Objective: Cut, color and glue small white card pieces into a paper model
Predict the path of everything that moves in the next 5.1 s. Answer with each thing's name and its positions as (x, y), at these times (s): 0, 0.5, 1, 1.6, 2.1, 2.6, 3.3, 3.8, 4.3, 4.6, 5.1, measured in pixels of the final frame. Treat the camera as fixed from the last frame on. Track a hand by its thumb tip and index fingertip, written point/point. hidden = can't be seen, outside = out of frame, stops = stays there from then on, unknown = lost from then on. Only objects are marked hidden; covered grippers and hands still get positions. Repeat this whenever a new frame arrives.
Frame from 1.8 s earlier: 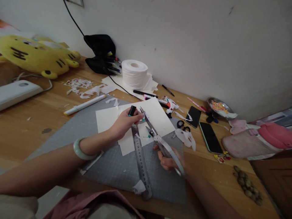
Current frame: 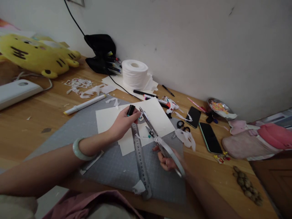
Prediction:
black marker cap with teal end: (131, 110) (132, 112) (132, 111) (132, 111) (133, 112) (132, 111) (130, 108) (126, 105) (124, 103) (127, 105) (129, 106)
left hand: (142, 114)/(134, 116) (144, 115)/(134, 117) (143, 115)/(134, 117) (144, 115)/(135, 117) (144, 116)/(134, 118) (143, 117)/(134, 117) (141, 112)/(135, 113) (139, 111)/(133, 107) (137, 110)/(129, 106) (139, 112)/(130, 108) (139, 115)/(132, 110)
right hand: (163, 163)/(154, 152) (161, 161)/(154, 151) (160, 159)/(155, 153) (162, 157)/(155, 152) (164, 159)/(155, 153) (161, 158)/(155, 153) (171, 146)/(158, 152) (166, 148)/(157, 151) (165, 149)/(157, 152) stops

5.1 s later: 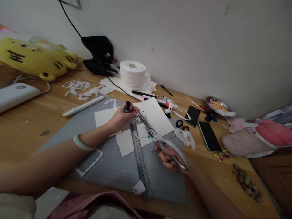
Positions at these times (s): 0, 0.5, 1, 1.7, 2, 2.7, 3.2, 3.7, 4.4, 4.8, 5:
left hand: (138, 115)/(131, 110) (139, 116)/(132, 112) (138, 116)/(131, 111) (140, 118)/(132, 113) (139, 118)/(132, 113) (141, 118)/(132, 113) (140, 119)/(132, 113) (141, 119)/(132, 114) (141, 121)/(133, 115) stops
right hand: (164, 150)/(156, 152) (164, 150)/(156, 152) (165, 151)/(157, 152) (165, 149)/(156, 152) (164, 150)/(156, 152) (163, 151)/(156, 152) (163, 157)/(157, 152) (161, 158)/(155, 153) (164, 157)/(156, 156) (163, 163)/(156, 156) (161, 167)/(157, 156)

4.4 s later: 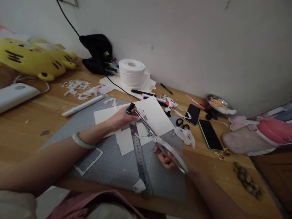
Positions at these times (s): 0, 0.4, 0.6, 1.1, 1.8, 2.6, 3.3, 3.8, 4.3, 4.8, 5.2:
large silver scissors: (158, 140) (158, 140) (158, 141) (158, 141) (157, 140) (160, 136) (160, 136) (161, 136) (164, 130) (162, 134) (162, 134)
black marker cap with teal end: (130, 108) (131, 109) (131, 108) (131, 109) (131, 109) (133, 111) (133, 111) (132, 111) (133, 112) (144, 130) (140, 123)
small teal and white card piece: hidden hidden hidden hidden hidden hidden hidden (141, 121) (142, 123) (153, 142) (149, 135)
left hand: (140, 120)/(132, 113) (140, 120)/(136, 114) (140, 120)/(134, 114) (142, 121)/(137, 114) (142, 121)/(139, 114) (143, 121)/(136, 116) (144, 121)/(136, 116) (143, 120)/(136, 115) (144, 123)/(137, 118) (154, 142)/(146, 135) (151, 133)/(143, 128)
right hand: (163, 156)/(156, 154) (163, 161)/(156, 154) (161, 165)/(157, 155) (165, 156)/(156, 155) (162, 161)/(156, 155) (161, 154)/(158, 150) (160, 151)/(157, 150) (159, 147)/(158, 147) (167, 138)/(169, 133) (158, 147)/(156, 150) (169, 143)/(158, 144)

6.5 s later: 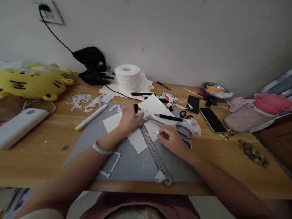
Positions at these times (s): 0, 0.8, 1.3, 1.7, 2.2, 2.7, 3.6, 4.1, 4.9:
black marker cap with teal end: (136, 108) (122, 104) (124, 108) (123, 108) (142, 118) (147, 123) stops
folded white tissue wad: (129, 117) (126, 119) (128, 118) (128, 119) (148, 132) (151, 139) (151, 138) (144, 140) (142, 137)
small teal and white card piece: (158, 133) (157, 136) (156, 136) (157, 136) (158, 136) (157, 141) stops
left hand: (143, 114)/(139, 111) (128, 114)/(125, 108) (127, 119)/(125, 112) (128, 118)/(125, 112) (149, 129)/(147, 123) (153, 135)/(150, 129) (154, 134)/(150, 129) (153, 133)/(152, 129) (146, 130)/(151, 120)
right hand: (159, 134)/(160, 137) (157, 138)/(158, 140) (157, 139)/(158, 140) (157, 139)/(158, 140) (158, 137)/(159, 138) (157, 145)/(157, 143) (158, 142)/(157, 144) stops

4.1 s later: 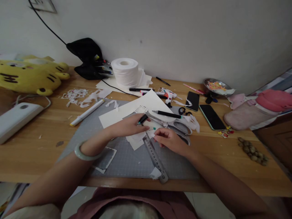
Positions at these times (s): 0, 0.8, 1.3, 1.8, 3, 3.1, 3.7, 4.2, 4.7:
large silver scissors: (168, 125) (168, 125) (168, 125) (168, 127) (155, 128) stops
black marker cap with teal end: (142, 120) (143, 118) (148, 124) (140, 113) (120, 105) (120, 105) (126, 108) stops
small teal and white card piece: (155, 139) (155, 138) (154, 136) (150, 121) (136, 102) (135, 103) (140, 108) stops
left hand: (149, 129)/(149, 125) (142, 126)/(149, 116) (156, 135)/(152, 132) (151, 119)/(144, 119) (134, 103)/(126, 107) (134, 103)/(126, 107) (139, 108)/(132, 110) stops
right hand: (153, 138)/(155, 140) (153, 137)/(155, 140) (152, 137)/(155, 140) (174, 133)/(174, 129) (164, 143)/(153, 140) (164, 144)/(151, 140) (162, 145)/(150, 140) (161, 145)/(150, 140) (160, 146)/(150, 141)

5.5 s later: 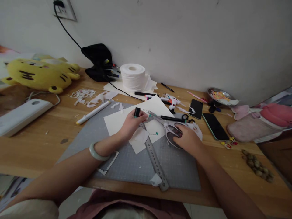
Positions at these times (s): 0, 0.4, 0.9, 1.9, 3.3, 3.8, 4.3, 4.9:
black marker cap with teal end: (137, 113) (144, 119) (151, 128) (143, 121) (148, 134) (146, 134) (145, 130) (147, 130)
folded white tissue wad: (140, 136) (140, 136) (144, 133) (151, 129) (151, 141) stops
small teal and white card piece: (150, 115) (157, 126) (162, 138) hidden hidden hidden hidden hidden
slim dark pen cap: hidden hidden hidden hidden (162, 150) (162, 149) (161, 156) (162, 145)
left hand: (149, 116)/(141, 117) (155, 125)/(145, 125) (161, 136)/(154, 136) (144, 128)/(147, 125) (149, 146)/(153, 141) (146, 145)/(151, 142) (150, 138)/(150, 138) (146, 141)/(153, 138)
right hand: (175, 136)/(173, 127) (167, 135)/(166, 131) (162, 139)/(162, 138) (163, 139)/(163, 140) (158, 148)/(156, 150) (158, 148)/(156, 150) (155, 158)/(154, 160) (158, 142)/(157, 143)

